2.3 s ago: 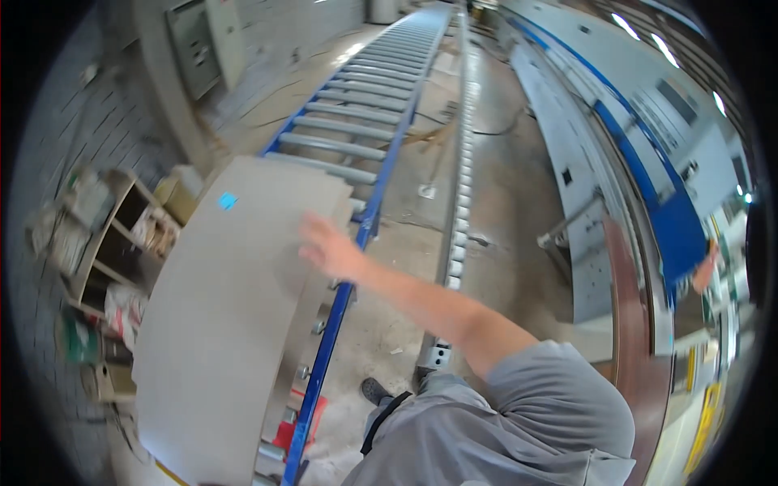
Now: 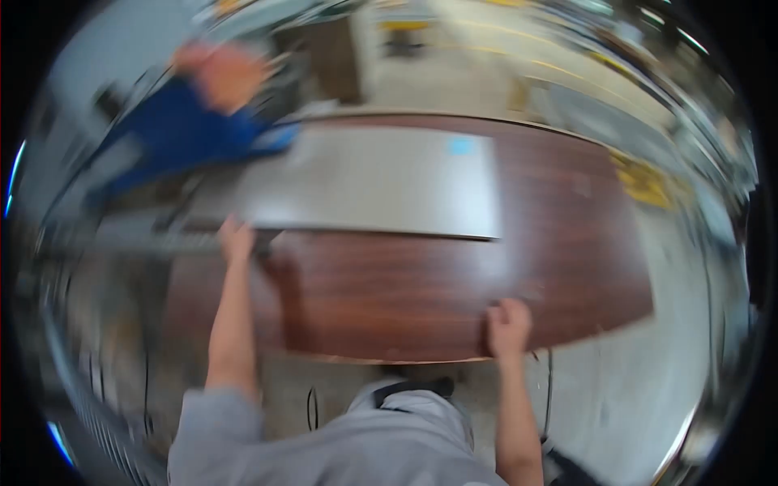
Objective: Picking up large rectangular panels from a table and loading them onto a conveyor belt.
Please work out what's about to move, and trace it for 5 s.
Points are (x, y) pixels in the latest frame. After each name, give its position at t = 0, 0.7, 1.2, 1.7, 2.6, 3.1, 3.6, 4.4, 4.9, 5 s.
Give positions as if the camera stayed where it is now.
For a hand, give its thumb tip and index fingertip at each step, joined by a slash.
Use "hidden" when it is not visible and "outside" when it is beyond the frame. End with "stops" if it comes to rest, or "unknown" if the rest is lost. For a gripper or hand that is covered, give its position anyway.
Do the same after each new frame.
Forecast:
grey rectangular panel with blue sticker: (362, 180) (299, 201) (291, 203) (349, 198) (421, 315) (431, 336) (432, 471) outside outside outside
left hand: (247, 221)/(233, 216) (174, 229)/(163, 236) (181, 239)/(172, 249) (188, 233)/(178, 242) (218, 339)/(220, 354) (261, 427)/(263, 435) outside outside outside outside
right hand: (496, 309)/(501, 304) (470, 237)/(484, 222) (497, 220)/(514, 218) (500, 219)/(516, 212) (578, 318)/(592, 317) (560, 340)/(551, 335) (564, 348)/(545, 337) outside outside outside

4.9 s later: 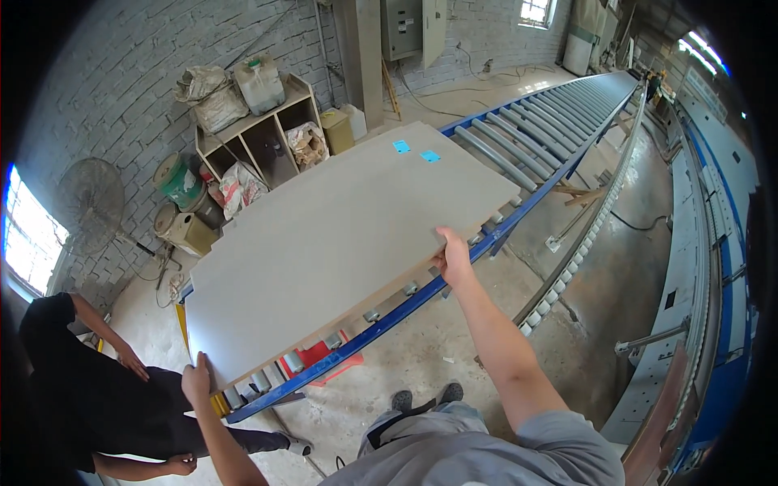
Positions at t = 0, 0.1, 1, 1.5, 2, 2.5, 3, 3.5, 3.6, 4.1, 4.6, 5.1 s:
grey rectangular panel with blue sticker: (346, 253) (333, 247) (409, 191) stops
left hand: (202, 354)/(197, 373) (212, 359)/(198, 367) (280, 343)/(250, 327) (455, 377)/(466, 362) (500, 430)/(498, 423) (530, 411)/(527, 406) (613, 466)/(620, 464) (609, 474)/(621, 473) (609, 473)/(621, 473) (622, 464)/(627, 464) (682, 398)/(686, 390) (683, 401)/(682, 389)
right hand: (442, 229)/(434, 233) (427, 244)/(426, 254) (430, 383)/(429, 379) (539, 454)/(536, 451) outside outside outside outside outside outside outside outside

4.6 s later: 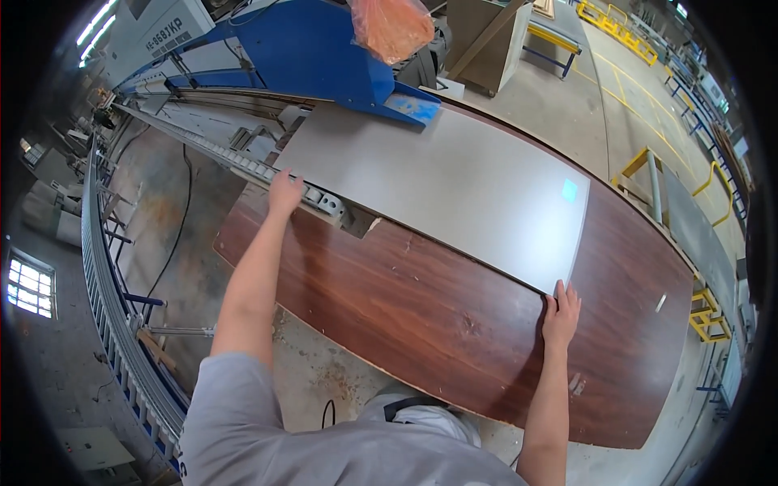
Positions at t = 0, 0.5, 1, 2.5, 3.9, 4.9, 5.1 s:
grey rectangular panel with blue sticker: (438, 188) (461, 162) (463, 173) (449, 463) outside outside outside
left hand: (299, 177)/(289, 169) (315, 151)/(300, 156) (325, 162)/(312, 168) (283, 446)/(284, 449) outside outside outside
right hand: (551, 296)/(561, 282) (582, 300)/(592, 286) (594, 294)/(606, 297) (543, 401)/(529, 387) outside outside outside

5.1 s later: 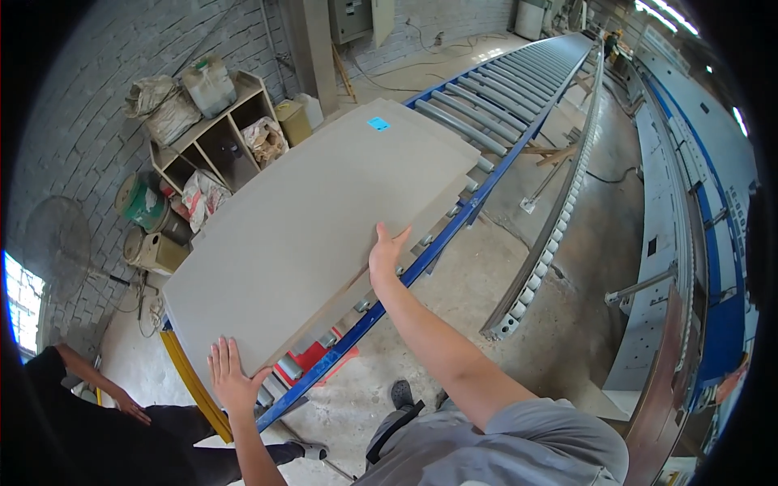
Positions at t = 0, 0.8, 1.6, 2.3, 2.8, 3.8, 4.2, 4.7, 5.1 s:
grey rectangular panel with blue sticker: (310, 237) (345, 249) outside stops
grey rectangular panel with blue sticker: hidden hidden (696, 292) (696, 292) (696, 292) (696, 292) (696, 292) (695, 338) (689, 385)
left hand: (268, 370)/(230, 340) (254, 370)/(219, 332) (449, 394)/(447, 385) (487, 398)/(481, 391) (606, 459)/(617, 455) (627, 446)/(636, 448) (650, 442)/(652, 447) (642, 468)/(638, 472) (626, 482)/(624, 485)
right hand: (382, 224)/(410, 225) (361, 264)/(384, 241) (561, 434)/(559, 428) (584, 480)/(607, 480) (584, 482)/(602, 482) (577, 482)/outside (575, 481)/outside (581, 484)/outside (585, 483)/outside

